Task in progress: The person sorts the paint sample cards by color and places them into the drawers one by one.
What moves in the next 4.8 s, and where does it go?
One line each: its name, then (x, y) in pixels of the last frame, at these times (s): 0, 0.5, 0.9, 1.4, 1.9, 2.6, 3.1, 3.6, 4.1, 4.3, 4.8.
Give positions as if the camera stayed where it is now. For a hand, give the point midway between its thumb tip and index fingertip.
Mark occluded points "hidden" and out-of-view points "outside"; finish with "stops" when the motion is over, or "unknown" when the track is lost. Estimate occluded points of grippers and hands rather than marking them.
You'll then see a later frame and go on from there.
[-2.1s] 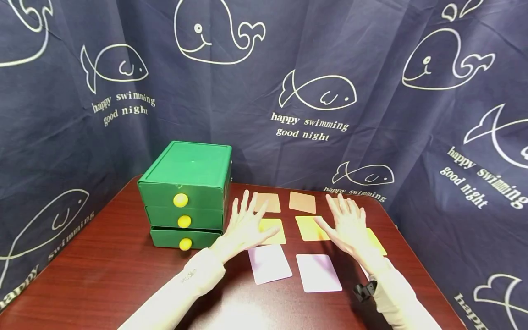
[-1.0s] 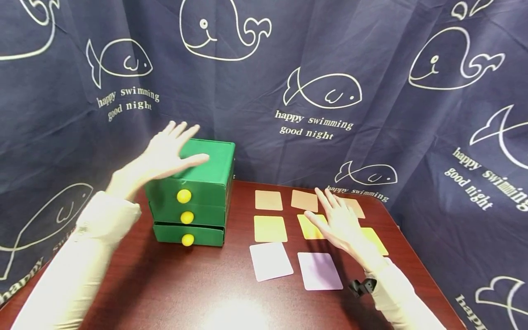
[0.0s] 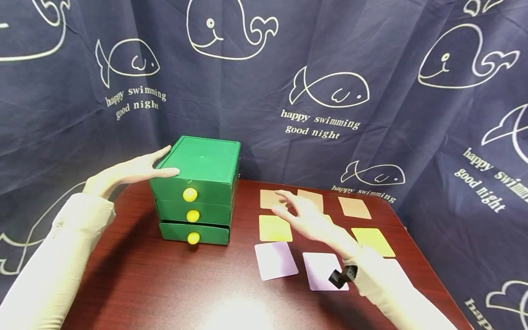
green drawer with yellow knob: (191, 191) (191, 191) (191, 191) (191, 191) (192, 191) (192, 193) (189, 196) (185, 202) (181, 211) (180, 214) (179, 217)
right hand: (278, 202) (238, 202) (203, 213) (189, 203) (185, 197) (184, 202) (181, 210) (173, 225) (165, 246) (163, 251) (160, 259)

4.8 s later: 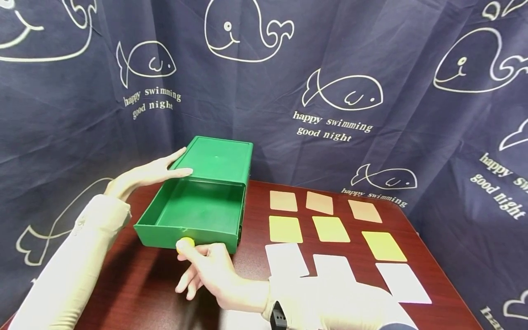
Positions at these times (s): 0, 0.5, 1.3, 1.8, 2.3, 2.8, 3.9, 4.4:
pale purple paint card: (286, 260) (286, 260) (286, 260) (286, 265) (286, 264) (286, 264) (277, 217) (267, 196)
right hand: (179, 256) (246, 268) (287, 269) (289, 267) (289, 263) (288, 263) (281, 217) (272, 200)

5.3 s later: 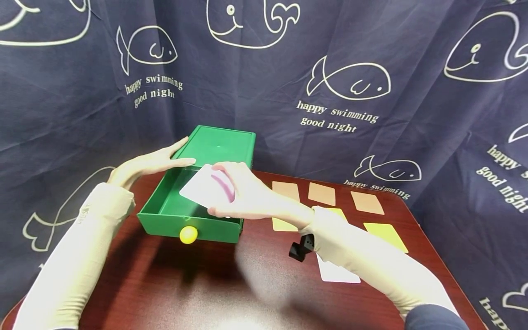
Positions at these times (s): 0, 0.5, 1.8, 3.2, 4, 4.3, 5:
pale purple paint card: (206, 190) (198, 193) (211, 207) stops
right hand: (216, 189) (205, 191) (308, 227) (335, 262) stops

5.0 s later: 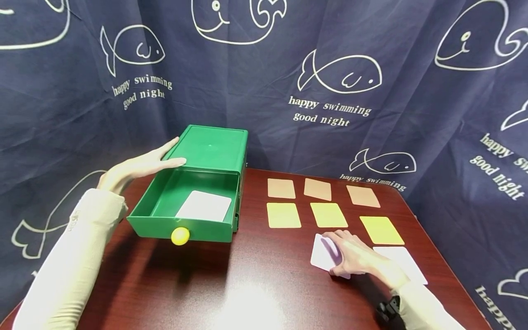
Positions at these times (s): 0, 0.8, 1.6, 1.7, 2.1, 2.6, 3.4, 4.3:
pale purple paint card: (330, 255) (304, 225) (273, 195) (270, 193) (254, 187) (218, 186) (197, 194) (208, 207)
right hand: (332, 256) (309, 226) (279, 197) (277, 194) (258, 187) (219, 186) (201, 197) (331, 205)

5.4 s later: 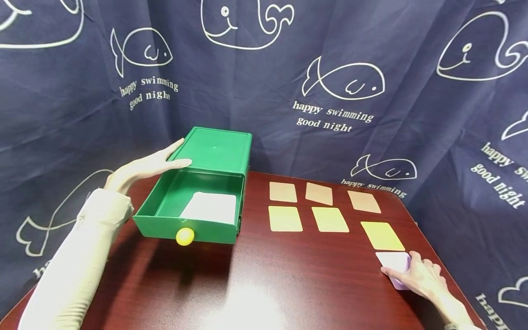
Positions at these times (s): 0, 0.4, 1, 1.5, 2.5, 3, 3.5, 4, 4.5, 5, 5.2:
pale purple paint card: (398, 270) (398, 270) (389, 250) (376, 238) (333, 207) (314, 192) (289, 182) (267, 177) (241, 175) (212, 182) (206, 187)
right hand: (404, 261) (404, 262) (394, 244) (378, 231) (337, 205) (318, 191) (294, 182) (269, 175) (245, 173) (216, 180) (208, 186)

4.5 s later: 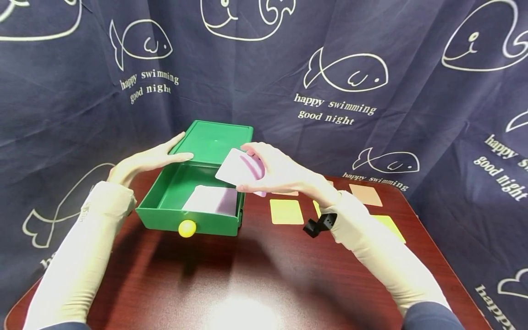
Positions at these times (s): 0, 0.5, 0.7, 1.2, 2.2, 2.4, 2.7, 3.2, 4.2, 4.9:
green drawer with yellow knob: (194, 200) (194, 200) (194, 200) (194, 200) (194, 200) (194, 200) (194, 200) (193, 200) (197, 196) (200, 188)
pale purple paint card: (241, 171) (212, 178) (206, 182) (206, 194) (208, 200) stops
right hand: (245, 167) (216, 175) (209, 180) (208, 190) (180, 272) (176, 254) (176, 240) (178, 237) (185, 223) (189, 209)

